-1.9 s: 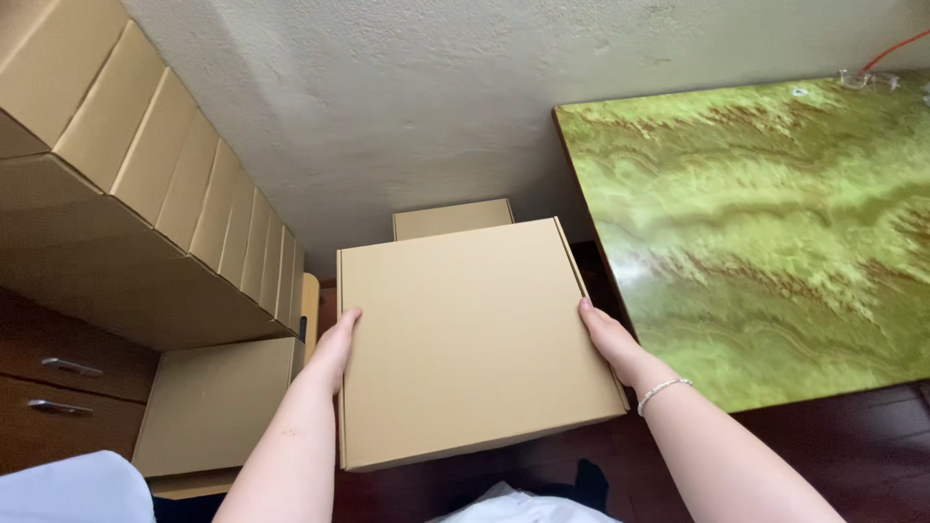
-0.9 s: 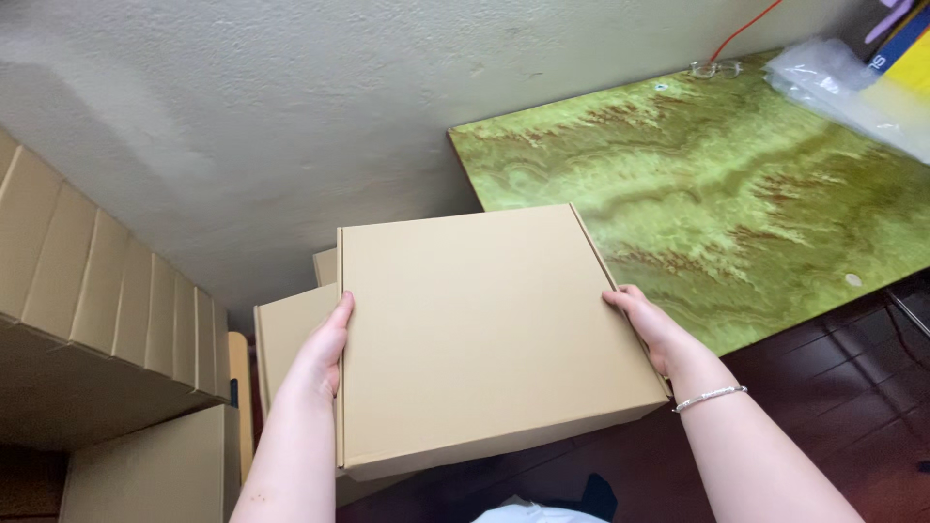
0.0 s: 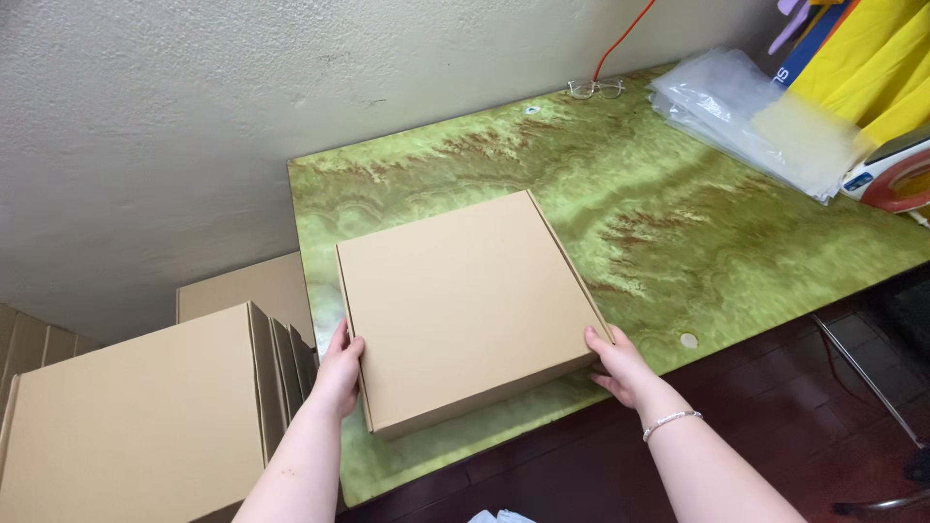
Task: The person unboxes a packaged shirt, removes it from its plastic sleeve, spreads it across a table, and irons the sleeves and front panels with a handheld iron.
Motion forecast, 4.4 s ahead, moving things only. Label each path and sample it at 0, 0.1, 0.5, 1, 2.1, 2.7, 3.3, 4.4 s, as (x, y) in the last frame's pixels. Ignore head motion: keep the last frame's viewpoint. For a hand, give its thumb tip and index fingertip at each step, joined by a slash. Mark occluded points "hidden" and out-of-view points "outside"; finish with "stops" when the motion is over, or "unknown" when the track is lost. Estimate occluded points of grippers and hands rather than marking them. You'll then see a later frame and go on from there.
brown cardboard mailer box: (459, 302) (461, 301) (465, 294) (465, 303) (432, 207) (432, 221) stops
white collared shirt: hidden hidden hidden hidden (467, 321) (464, 318) (671, 160) (644, 248)
clear plastic zip sleeve: hidden hidden hidden hidden (464, 316) (460, 312) (675, 151) (646, 240)
left hand: (365, 333)/(348, 316) (364, 329)/(362, 345) (370, 371)/(375, 391) (395, 407)/(396, 437) (337, 190)/(314, 151) (389, 232)/(377, 207) (474, 319)/(453, 315) (457, 317)/(443, 298)
right hand: (586, 323)/(599, 322) (583, 316)/(599, 321) (583, 312)/(592, 329) (598, 332)/(618, 369) (502, 310)/(525, 288) (489, 281)/(500, 275) (729, 118)/(731, 85) (604, 206)/(597, 190)

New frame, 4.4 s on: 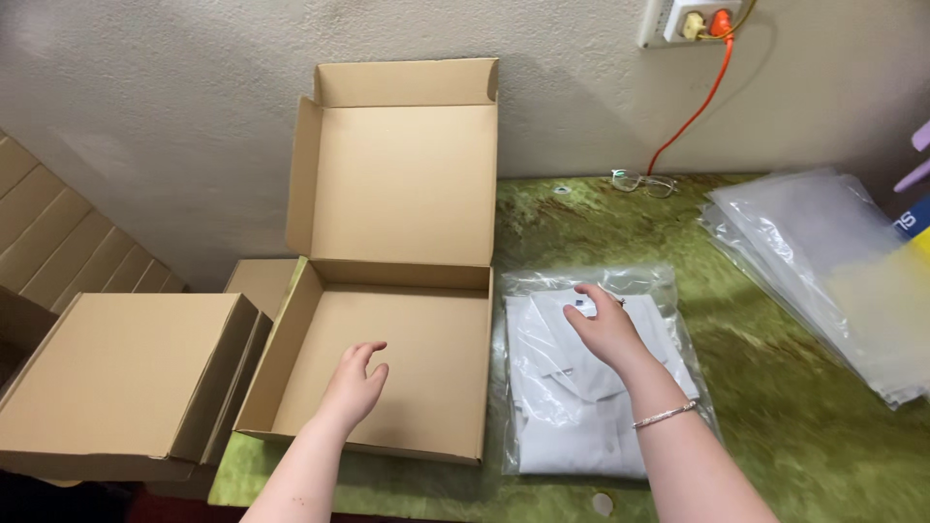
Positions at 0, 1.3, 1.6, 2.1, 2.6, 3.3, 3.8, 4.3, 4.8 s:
brown cardboard mailer box: (392, 279) (412, 275) (380, 267) (369, 345) (378, 379) (400, 381) (392, 370) (392, 362) (373, 335)
left hand: (383, 369)/(384, 347) (320, 218)/(352, 224) (277, 177)/(301, 174) (213, 273)/(251, 259) (260, 423)/(277, 422) (289, 431)/(283, 459) (286, 429)/(271, 452) (289, 432)/(298, 460) (231, 389)/(255, 401)
right hand: (566, 310)/(574, 290) (550, 263)/(547, 265) (508, 253)/(540, 222) (553, 291)/(536, 285) (496, 379)/(492, 390) (509, 417)/(518, 422) (512, 405)/(533, 403) (517, 395)/(529, 387) (534, 339)/(539, 363)

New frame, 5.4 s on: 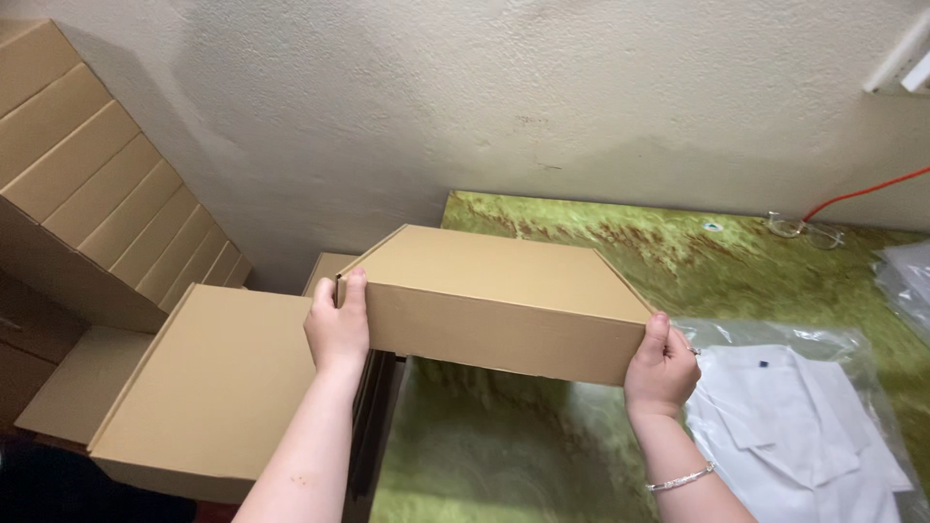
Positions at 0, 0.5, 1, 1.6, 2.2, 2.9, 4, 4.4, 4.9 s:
brown cardboard mailer box: (497, 298) (328, 198) (323, 199) (279, 229) (279, 229) (279, 229) (352, 288) (350, 274) (350, 274)
left hand: (361, 272)/(350, 305) (208, 244)/(210, 251) (215, 269)/(218, 256) (250, 302)/(249, 286) (278, 329)/(281, 313) (302, 329)/(296, 323) (298, 334)/(291, 325) (301, 336)/(295, 327) (300, 356)/(286, 333)
right hand: (662, 319)/(647, 325) (473, 263)/(486, 249) (430, 283)/(447, 268) (416, 293)/(423, 277) (412, 314)/(410, 308) (392, 310)/(390, 310) (432, 335)/(437, 340) (391, 302)/(394, 308) (364, 356)/(359, 333)

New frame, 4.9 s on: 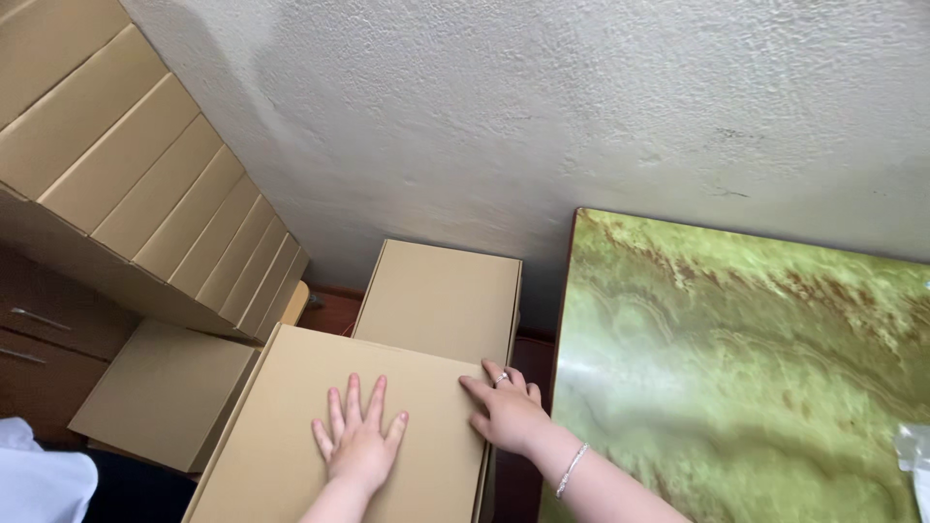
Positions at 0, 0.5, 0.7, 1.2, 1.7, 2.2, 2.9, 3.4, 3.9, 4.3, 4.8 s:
white collared shirt: (923, 494) (923, 494) (923, 494) (923, 494) outside outside outside outside outside stops
clear plastic zip sleeve: (915, 458) (915, 458) (915, 458) (915, 458) (877, 510) (807, 521) (691, 467) (679, 480) (682, 469) (709, 482) (690, 475)
left hand: (402, 413)/(380, 378) (454, 450)/(445, 403) (530, 463)/(525, 411) outside outside outside outside/(740, 471) outside outside/(814, 517) outside outside
right hand: (475, 417)/(463, 381) (586, 448)/(572, 407) (674, 490)/(662, 443) outside outside outside outside outside outside outside outside

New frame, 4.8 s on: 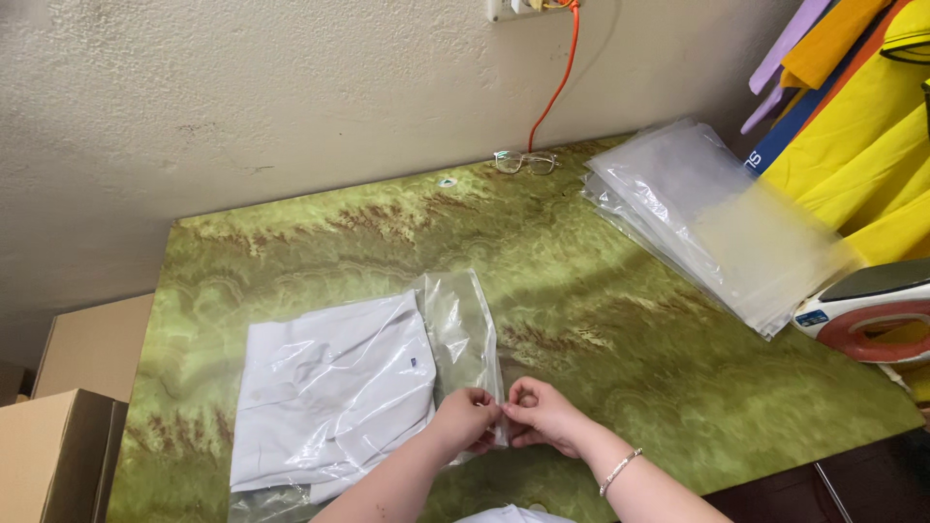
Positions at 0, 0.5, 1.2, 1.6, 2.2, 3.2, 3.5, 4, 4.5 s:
white collared shirt: (334, 392) (334, 392) (334, 392) (334, 392) (334, 392) (334, 392) (334, 392) (334, 392) (367, 399)
clear plastic zip sleeve: (369, 392) (368, 391) (365, 390) (364, 381) (364, 384) (356, 394) (383, 406) (409, 400) (414, 405)
left hand: (500, 407)/(495, 413) (500, 414)/(498, 393) (481, 414)/(490, 393) (444, 402)/(447, 386) (467, 388)/(450, 413) (270, 386)/(305, 374) (477, 358)/(481, 355) (453, 295)/(449, 298) (467, 340)/(475, 334)
right hand: (500, 406)/(512, 404) (502, 400)/(494, 383) (495, 407)/(499, 405) (473, 385)/(475, 381) (463, 390)/(465, 387) (507, 283)/(501, 288) (493, 281)/(488, 285) (533, 363)/(520, 353) (458, 388)/(475, 372)

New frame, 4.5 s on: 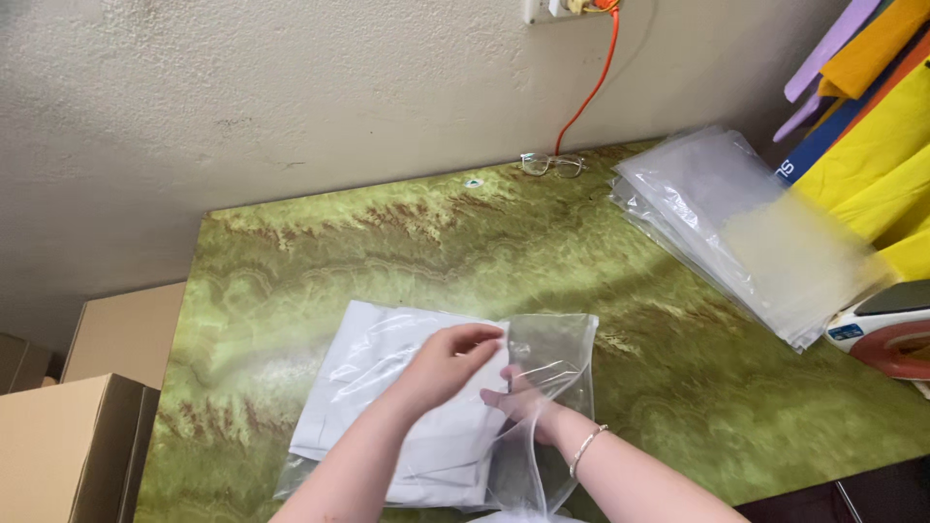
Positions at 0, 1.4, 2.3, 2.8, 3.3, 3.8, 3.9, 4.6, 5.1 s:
white collared shirt: (404, 400) (465, 360) (478, 336) (478, 336) (478, 336) (478, 336) (478, 336) (465, 364) (447, 421)
clear plastic zip sleeve: (443, 407) (221, 388) (164, 394) (315, 303) (596, 223) (724, 213) (717, 221) stops
left hand: (498, 345)/(505, 338) outside outside (120, 276)/(27, 155) (495, 151)/(498, 87) (601, 233)/(603, 211) (575, 270)/(570, 248) (507, 346)/(476, 320) (452, 382)/(452, 357)
right hand: (481, 392)/(498, 376) (552, 313)/(580, 285) (344, 378)/(360, 377) (465, 368)/(456, 364) (748, 278)/(745, 263) (794, 259)/(817, 250) (777, 260)/(813, 252) (562, 347)/(552, 327) (507, 385)/(505, 373)

